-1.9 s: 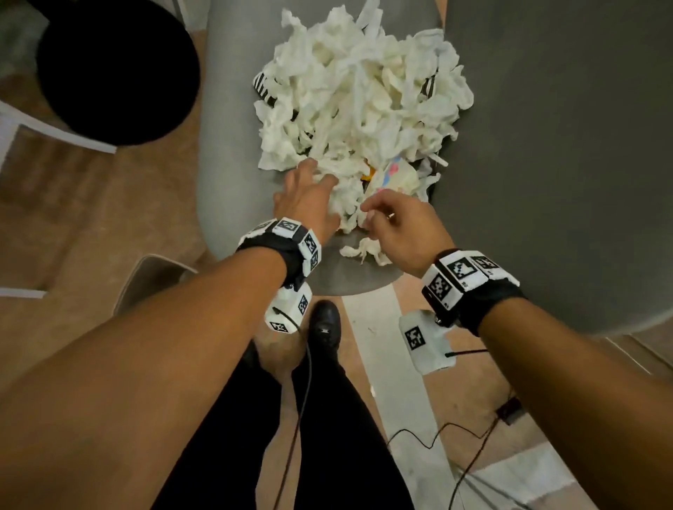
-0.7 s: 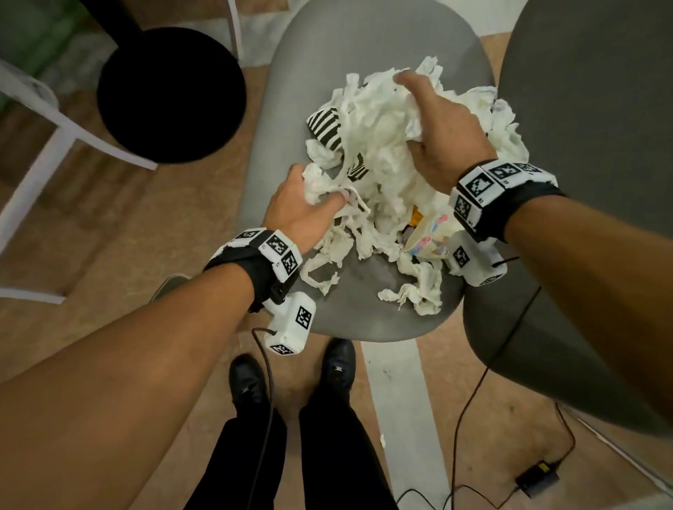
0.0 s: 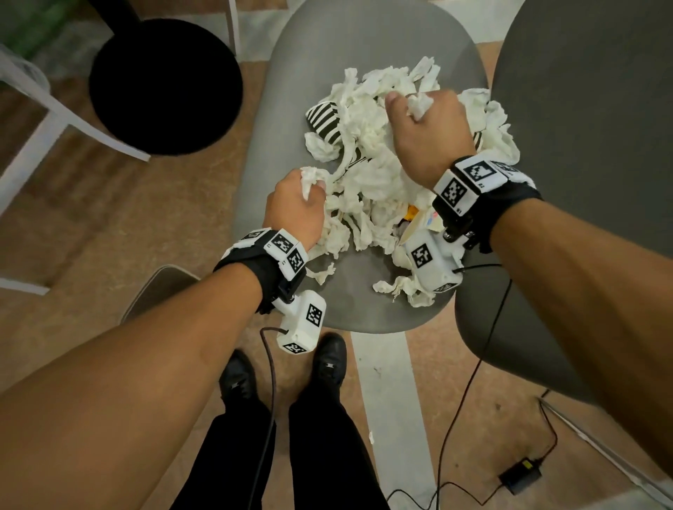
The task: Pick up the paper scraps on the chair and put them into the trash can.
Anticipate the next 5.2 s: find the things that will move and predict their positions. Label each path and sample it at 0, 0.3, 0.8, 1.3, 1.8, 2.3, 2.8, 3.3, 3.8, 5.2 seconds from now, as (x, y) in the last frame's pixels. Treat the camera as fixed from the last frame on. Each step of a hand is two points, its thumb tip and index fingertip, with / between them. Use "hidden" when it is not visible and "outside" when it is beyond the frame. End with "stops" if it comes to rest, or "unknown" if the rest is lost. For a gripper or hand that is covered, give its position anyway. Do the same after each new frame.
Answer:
small wad of white paper scraps: (311, 181) (257, 197) (102, 306) (155, 323) hidden hidden hidden hidden hidden hidden
handful of white paper scraps: (419, 107) (315, 128) (123, 290) (173, 309) hidden hidden hidden hidden hidden hidden
small wad of white paper scraps: hidden hidden hidden hidden hidden hidden hidden (331, 169) (327, 200) (272, 188)
handful of white paper scraps: hidden hidden hidden hidden hidden hidden hidden (385, 159) (351, 207) (303, 163)
left hand: (319, 179)/(315, 192) (262, 195)/(261, 226) (108, 301)/(129, 304) (159, 332)/(148, 314) (162, 235)/(173, 229) (384, 196)/(383, 148) (343, 167)/(346, 183) (310, 175)/(336, 156) (325, 203)/(317, 204) (283, 177)/(269, 216)
right hand: (393, 95)/(417, 134) (293, 114)/(314, 159) (89, 267)/(114, 297) (165, 314)/(182, 306) (168, 236)/(165, 244) (421, 152)/(406, 149) (416, 170)/(397, 155) (397, 155)/(386, 149) (370, 218)/(358, 208) (306, 165)/(336, 186)

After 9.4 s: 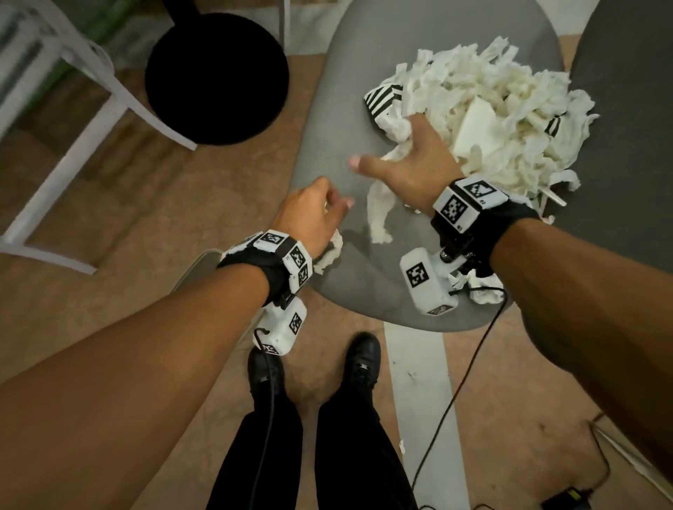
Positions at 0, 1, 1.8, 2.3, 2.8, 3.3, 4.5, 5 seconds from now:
small wad of white paper scraps: (329, 237) (190, 285) hidden hidden hidden hidden hidden hidden
handful of white paper scraps: (389, 168) (189, 266) hidden hidden hidden hidden hidden hidden
black-and-white striped paper cup with scraps: (383, 103) (383, 103) (383, 103) (383, 103) (403, 136) (383, 148) (203, 304) hidden
left hand: (352, 200)/(335, 203) (182, 290)/(178, 281) (240, 217)/(250, 211) (445, 143)/(467, 105) (410, 141)/(395, 105) (372, 167)/(372, 139) (203, 315)/(190, 296) (259, 232)/(266, 223)
right hand: (360, 151)/(391, 133) (192, 274)/(204, 272) (256, 238)/(249, 242) (485, 209)/(488, 189) (479, 184)/(481, 171) (431, 180)/(433, 166) (219, 310)/(228, 293) (292, 243)/(295, 247)

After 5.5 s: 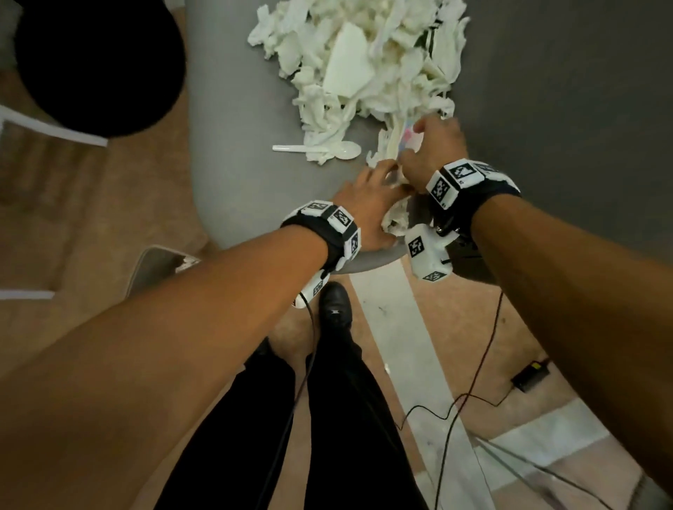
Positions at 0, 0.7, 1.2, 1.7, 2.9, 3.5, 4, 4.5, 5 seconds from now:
small grey trash can: (160, 272) (160, 272) (160, 272) (160, 272) (182, 286) (130, 269) (132, 271) (165, 275) (209, 290)
paper cup with pink and blue pattern: (408, 140) (363, 182) (306, 195) (194, 239) (164, 270) (164, 270) (164, 270) hidden hidden
small wad of white paper scraps: (396, 218) (307, 174) (263, 188) (139, 241) hidden hidden hidden hidden hidden
left hand: (394, 242)/(408, 193) (313, 192)/(315, 185) (278, 178)/(265, 203) (132, 236)/(149, 243) (167, 321)/(161, 317) (102, 310)/(96, 305) (108, 314)/(82, 300) (147, 316)/(103, 317) (148, 304)/(142, 291)
right hand: (410, 149)/(417, 134) (366, 184)/(379, 169) (281, 208)/(289, 204) (160, 257)/(156, 255) (182, 258)/(186, 253) (197, 244)/(199, 233) (182, 230)/(192, 228) (147, 296)/(147, 292) (146, 293)/(155, 295)

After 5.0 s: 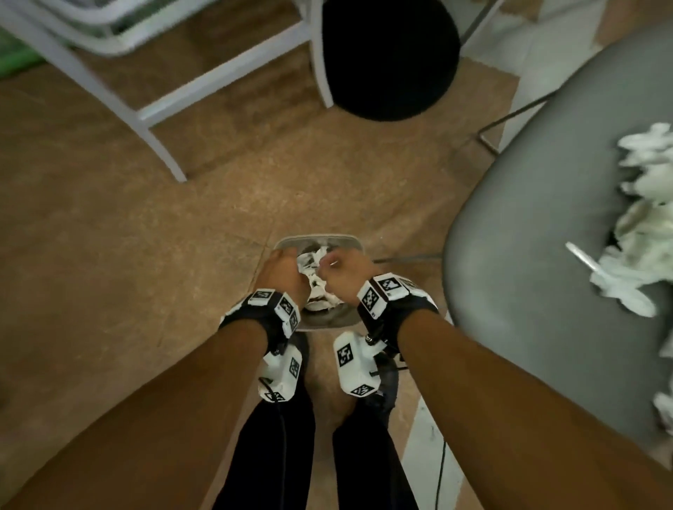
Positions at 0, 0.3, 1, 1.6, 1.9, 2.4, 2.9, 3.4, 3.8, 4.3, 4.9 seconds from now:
white plastic spoon with paper scrap: (617, 284) (617, 284) (622, 295) (593, 294) (562, 266) (374, 256) (297, 256) hidden hidden hidden hidden
flattened white paper cup: outside outside outside outside outside (414, 225) (319, 272) (342, 290) hidden hidden hidden
left hand: (300, 274)/(298, 255) (432, 228)/(437, 208) (596, 284)/(627, 275) (582, 293)/(554, 287) (538, 274)/(562, 260) (373, 261)/(361, 271) (329, 294)/(318, 267) (353, 241)/(359, 240) (605, 210)/(612, 192) outside outside
right hand: (317, 267)/(317, 272) (476, 244)/(463, 255) outside outside outside (413, 234)/(422, 223) (331, 286)/(342, 274) (368, 252)/(369, 268) (634, 240)/(613, 235) outside outside

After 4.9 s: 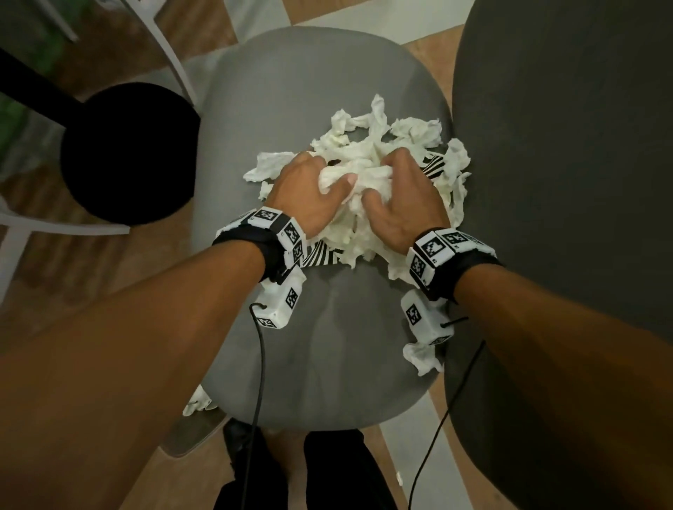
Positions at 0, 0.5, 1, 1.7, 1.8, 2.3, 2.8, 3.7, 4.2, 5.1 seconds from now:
large bunch of white paper scraps: (355, 184) (348, 199) (315, 207) (205, 305) (179, 338) (139, 412) (176, 400) (190, 405) stops
bunch of white paper scraps: hidden hidden hidden (307, 178) (307, 178) (307, 178) (307, 178) (307, 178) (313, 187) (306, 204)
left hand: (349, 171)/(326, 186) (335, 195)/(316, 209) (289, 183)/(283, 213) (162, 273)/(150, 321) (130, 301)/(130, 345) (108, 410)/(117, 402) (154, 420)/(164, 402) (232, 243)/(229, 211) (270, 197)/(292, 175) (283, 242)/(274, 240)
right hand: (366, 188)/(383, 172) (372, 184)/(378, 189) (301, 212)/(326, 188) (186, 279)/(210, 306) (151, 307)/(172, 337) (119, 378)/(118, 401) (171, 418)/(185, 375) (258, 226)/(247, 221) (332, 210)/(322, 138) (295, 207)/(305, 199)

